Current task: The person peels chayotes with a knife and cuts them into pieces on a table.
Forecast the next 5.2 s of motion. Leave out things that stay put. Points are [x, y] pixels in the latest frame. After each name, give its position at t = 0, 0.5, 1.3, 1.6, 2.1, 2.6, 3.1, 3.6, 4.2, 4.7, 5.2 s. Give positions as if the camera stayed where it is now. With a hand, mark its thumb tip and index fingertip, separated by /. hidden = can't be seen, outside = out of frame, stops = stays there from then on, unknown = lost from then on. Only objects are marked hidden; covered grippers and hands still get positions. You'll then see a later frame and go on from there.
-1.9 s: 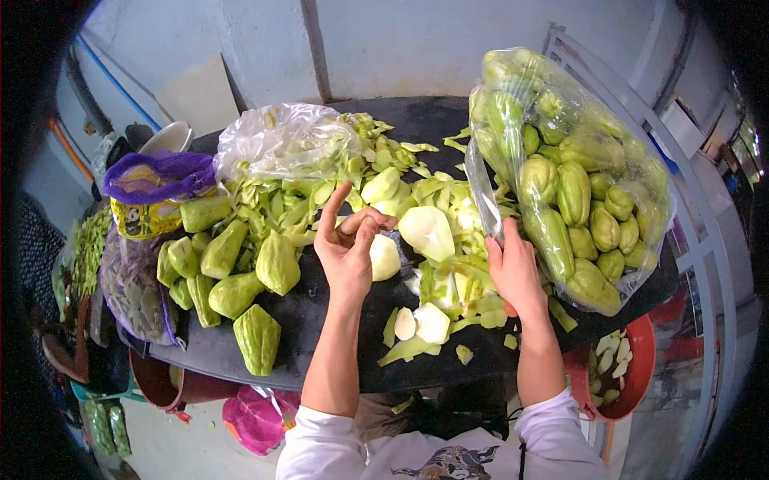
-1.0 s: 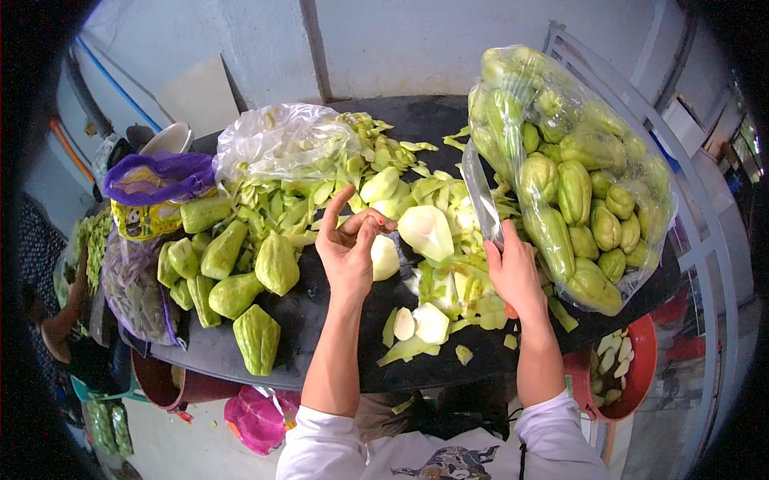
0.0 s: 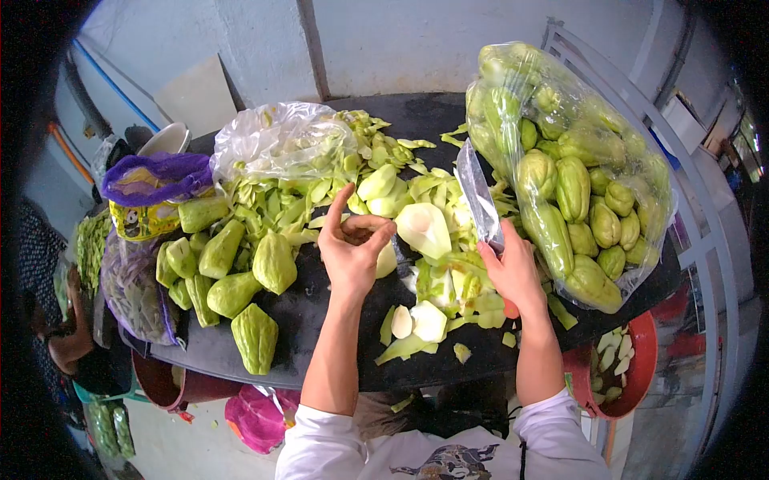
left hand: [389, 226]/[351, 187] [398, 231]/[357, 184] [402, 233]/[365, 185] [400, 231]/[368, 185] [398, 231]/[372, 187] [401, 230]/[374, 190] [397, 229]/[373, 191] [353, 215]/[326, 189] [369, 220]/[339, 184] [382, 222]/[353, 185] [389, 226]/[362, 186]

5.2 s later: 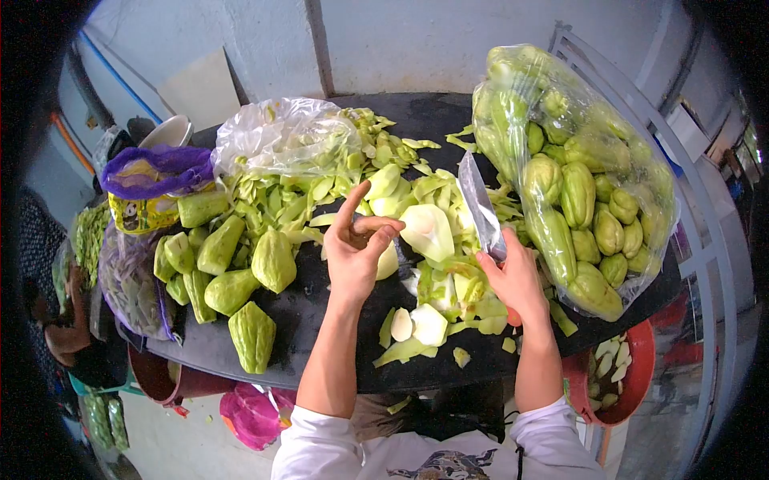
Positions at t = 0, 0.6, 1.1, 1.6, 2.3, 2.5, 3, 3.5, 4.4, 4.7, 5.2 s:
large knife with orange handle: [485, 224] [474, 222] [462, 227] [466, 226] [463, 229] [469, 227] [482, 221] [476, 223] [518, 226] stops
left hand: [392, 228]/[366, 186] [408, 238]/[375, 184] [420, 251]/[387, 187] [425, 251]/[389, 189] [426, 244]/[427, 232] [407, 237]/[394, 201] [436, 249]/[421, 204] [441, 248]/[418, 202] [454, 270]/[445, 215] [458, 269]/[448, 219] [463, 270]/[444, 217]
right hand: [482, 254]/[496, 242] [471, 253]/[479, 253] [463, 259]/[471, 256] [466, 258]/[472, 252] [463, 265]/[460, 252] [465, 261]/[464, 236] [467, 263]/[473, 237] [468, 260]/[467, 245] [474, 267]/[501, 225] [475, 268]/[499, 232] [474, 268]/[502, 225]

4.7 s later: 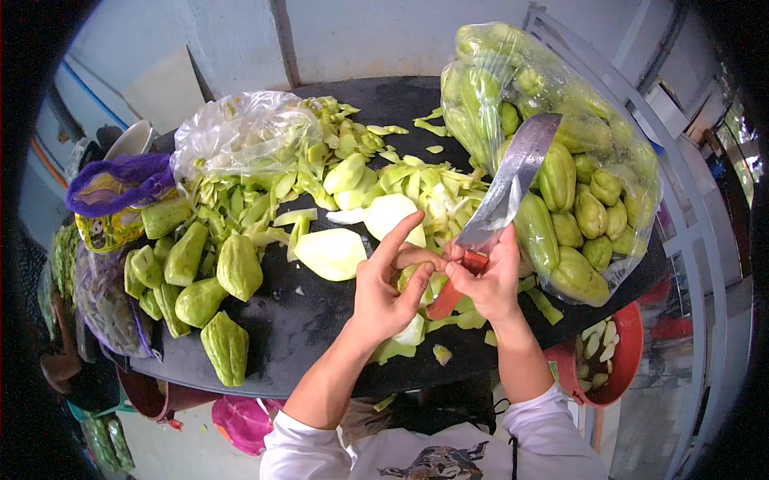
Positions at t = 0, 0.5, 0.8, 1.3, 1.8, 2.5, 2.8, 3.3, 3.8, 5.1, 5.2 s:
left hand: [430, 266]/[416, 212] [435, 268]/[411, 211] [434, 270]/[403, 205] [434, 272]/[404, 206] [434, 271]/[403, 206] [435, 271]/[406, 207] [433, 270]/[402, 206] [428, 269]/[402, 204] [428, 274]/[400, 203] [343, 290]/[339, 227] [345, 289]/[341, 226]

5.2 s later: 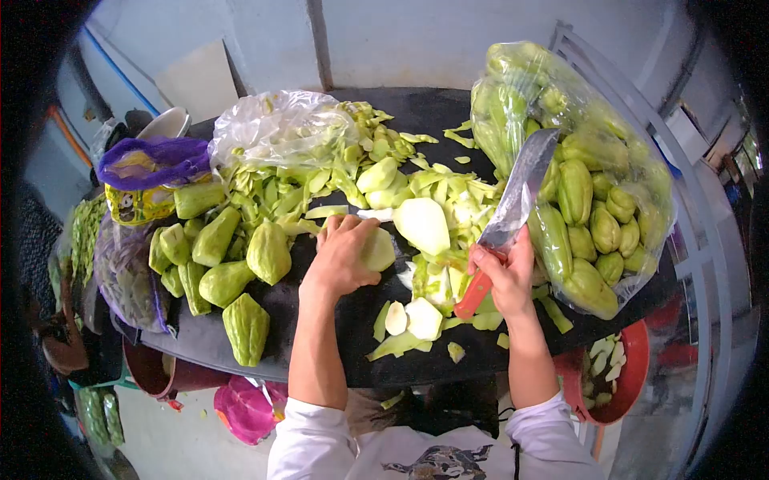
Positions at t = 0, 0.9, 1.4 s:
peeled pale chayote half: [368, 248] [435, 232] [448, 241]
left hand: [371, 282]/[372, 222] [396, 210]/[444, 227] [407, 221]/[458, 234]

